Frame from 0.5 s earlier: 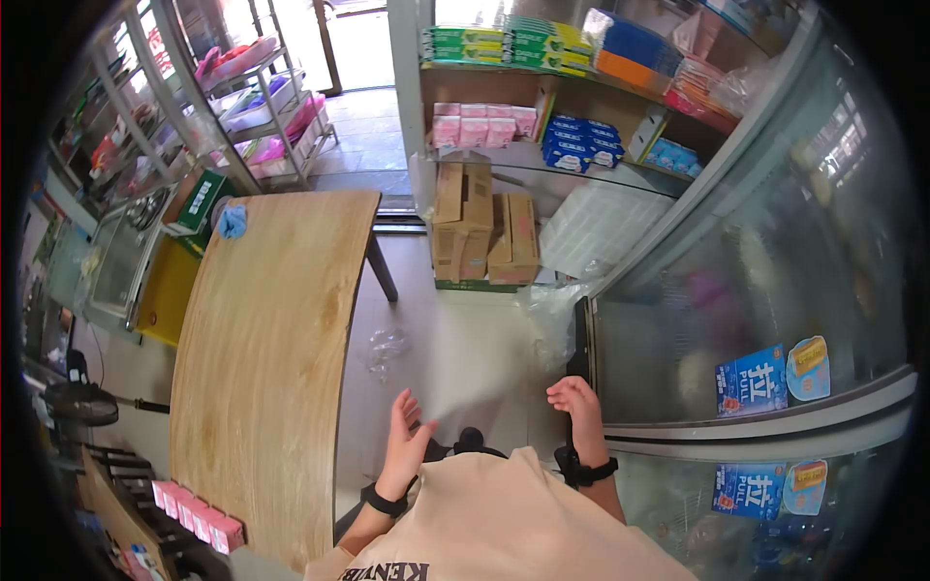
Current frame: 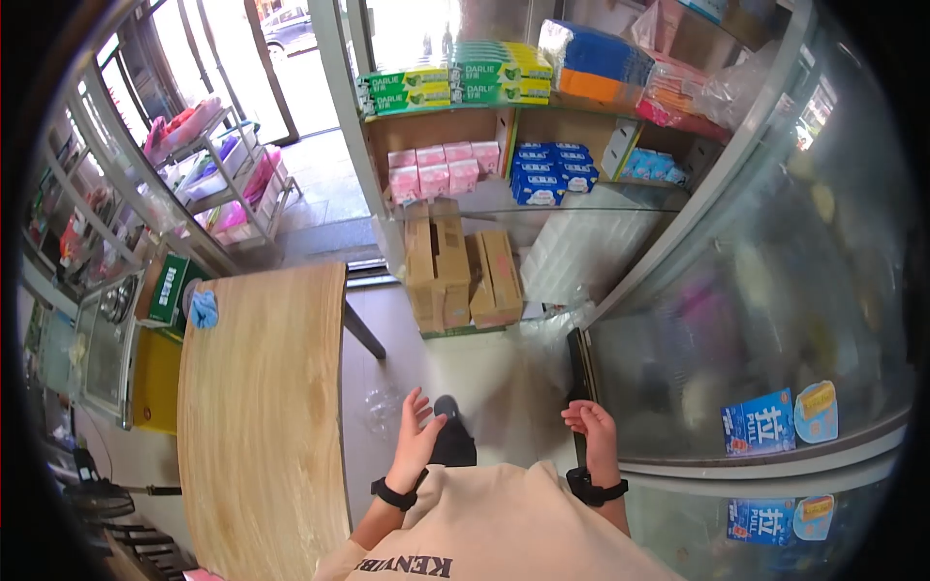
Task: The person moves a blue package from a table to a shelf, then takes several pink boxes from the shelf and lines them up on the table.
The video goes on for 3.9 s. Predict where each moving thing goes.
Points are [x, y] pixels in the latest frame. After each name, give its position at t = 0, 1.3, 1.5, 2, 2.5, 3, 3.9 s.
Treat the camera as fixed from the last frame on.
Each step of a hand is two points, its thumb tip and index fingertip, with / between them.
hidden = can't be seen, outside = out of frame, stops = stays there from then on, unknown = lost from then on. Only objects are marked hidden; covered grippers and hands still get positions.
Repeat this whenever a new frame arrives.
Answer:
pink box: [464, 176] [464, 176] [465, 177] [477, 204] [426, 235] [414, 400] [470, 571]
left hand: [442, 419]/[418, 389] [450, 162]/[452, 160] [454, 157]/[453, 155] [468, 180]/[470, 188] [430, 224]/[430, 235] [428, 410]/[433, 420] outside
right hand: [581, 407]/[576, 410] [482, 168]/[481, 167] [478, 164]/[478, 161] [484, 183]/[483, 183] [438, 214]/[440, 210] [424, 370]/[421, 367] outside

